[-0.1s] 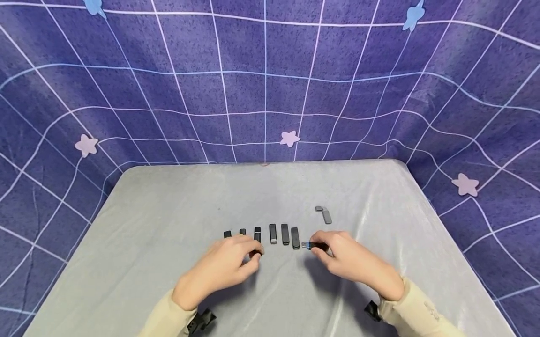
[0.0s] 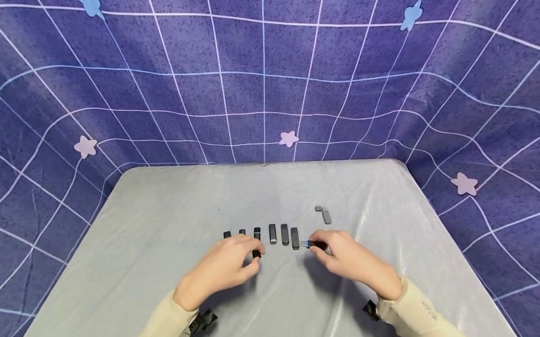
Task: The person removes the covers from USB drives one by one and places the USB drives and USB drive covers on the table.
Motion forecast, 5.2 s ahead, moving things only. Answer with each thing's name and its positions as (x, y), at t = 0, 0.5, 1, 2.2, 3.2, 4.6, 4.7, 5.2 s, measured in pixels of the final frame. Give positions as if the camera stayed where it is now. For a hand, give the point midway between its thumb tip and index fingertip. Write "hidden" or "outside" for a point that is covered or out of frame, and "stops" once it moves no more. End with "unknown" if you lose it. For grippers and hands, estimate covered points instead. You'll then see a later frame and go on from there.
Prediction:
black USB drive with blue connector: (316, 244) (315, 240) (315, 236) (320, 222) (323, 211) (318, 208) stops
small black USB cap: (256, 254) (263, 248) (265, 240) (273, 220) (297, 212) (304, 205) stops
left hand: (255, 256) (262, 247) (264, 240) (270, 219) (294, 214) (300, 207) stops
right hand: (304, 247) (305, 241) (307, 240) (315, 227) (316, 215) (309, 210) stops

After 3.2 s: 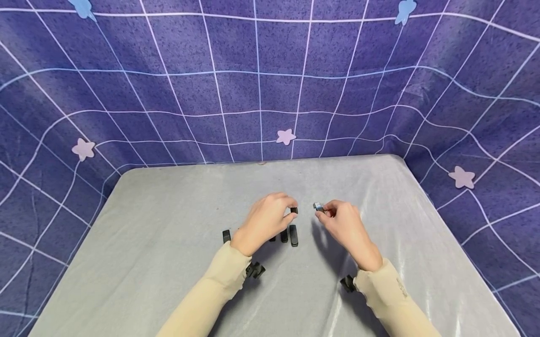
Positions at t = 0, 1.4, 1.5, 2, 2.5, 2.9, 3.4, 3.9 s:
small black USB cap: (294, 210) (301, 203) (301, 203) (304, 205) (306, 206) hidden hidden hidden

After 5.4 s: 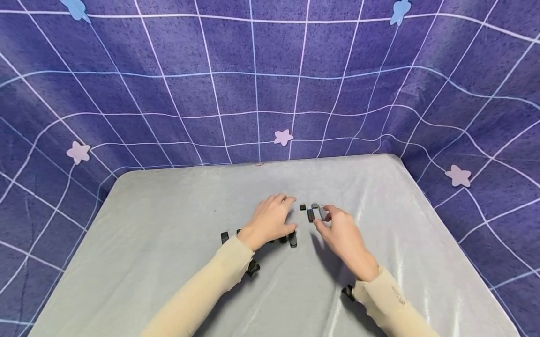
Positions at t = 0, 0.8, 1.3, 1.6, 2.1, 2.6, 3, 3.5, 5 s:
black USB drive with silver connector: (293, 239) (293, 239) (293, 239) (293, 239) (293, 239) (292, 241) (294, 241) (297, 238) (284, 249)
left hand: (290, 211) (268, 245) unknown
right hand: (312, 214) (311, 241) (298, 247) (287, 248) (282, 239) (286, 247) (293, 247) (295, 244) (277, 248)

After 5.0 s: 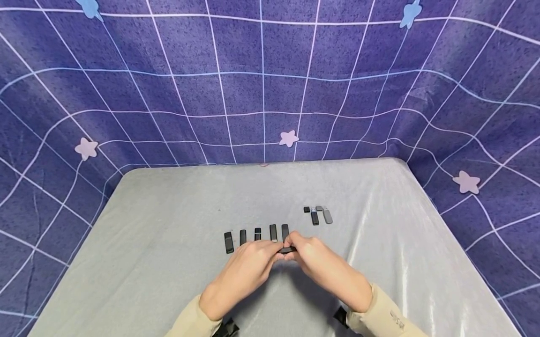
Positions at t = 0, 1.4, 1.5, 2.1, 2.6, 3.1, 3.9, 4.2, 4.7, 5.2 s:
black USB drive with silver connector: (289, 250) (285, 253) (285, 254) (286, 254) (288, 252) (284, 253) (284, 260) stops
left hand: (278, 254) (276, 261) (276, 262) (277, 261) (279, 259) (276, 257) (272, 268) stops
right hand: (282, 249) (280, 260) (279, 261) (282, 261) (280, 260) (272, 257) (277, 268) stops

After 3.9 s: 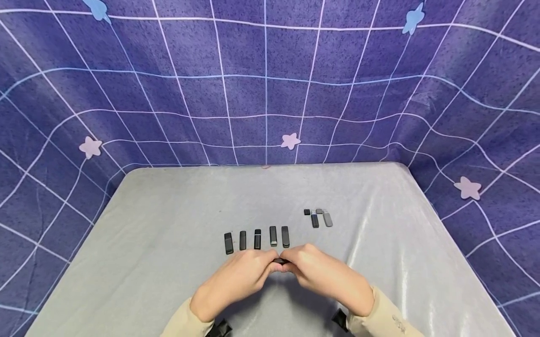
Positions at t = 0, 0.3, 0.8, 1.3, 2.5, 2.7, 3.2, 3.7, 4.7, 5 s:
black USB drive with silver connector: (284, 261) (283, 262) (283, 261) (285, 259) (286, 255) (285, 253) (285, 251) (287, 247) stops
left hand: (271, 270) (268, 271) (270, 270) (269, 268) (269, 262) (268, 260) (268, 257) stops
right hand: (277, 270) (277, 270) (277, 269) (274, 267) (281, 255) stops

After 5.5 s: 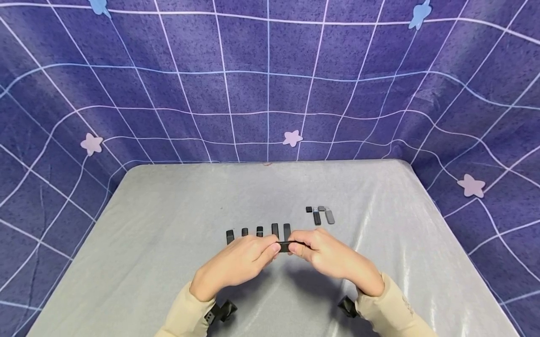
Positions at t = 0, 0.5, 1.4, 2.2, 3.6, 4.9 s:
black USB drive with silver connector: (290, 244) (290, 245) (294, 244) (291, 248) (336, 219) (327, 224)
small black USB cap: (279, 244) (281, 245) (280, 244) (279, 249) (239, 240) (256, 245)
left hand: (269, 252) (271, 252) (275, 253) (271, 260) (236, 243) (254, 247)
right hand: (284, 251) (287, 251) (280, 251) (281, 255) (329, 224) (322, 228)

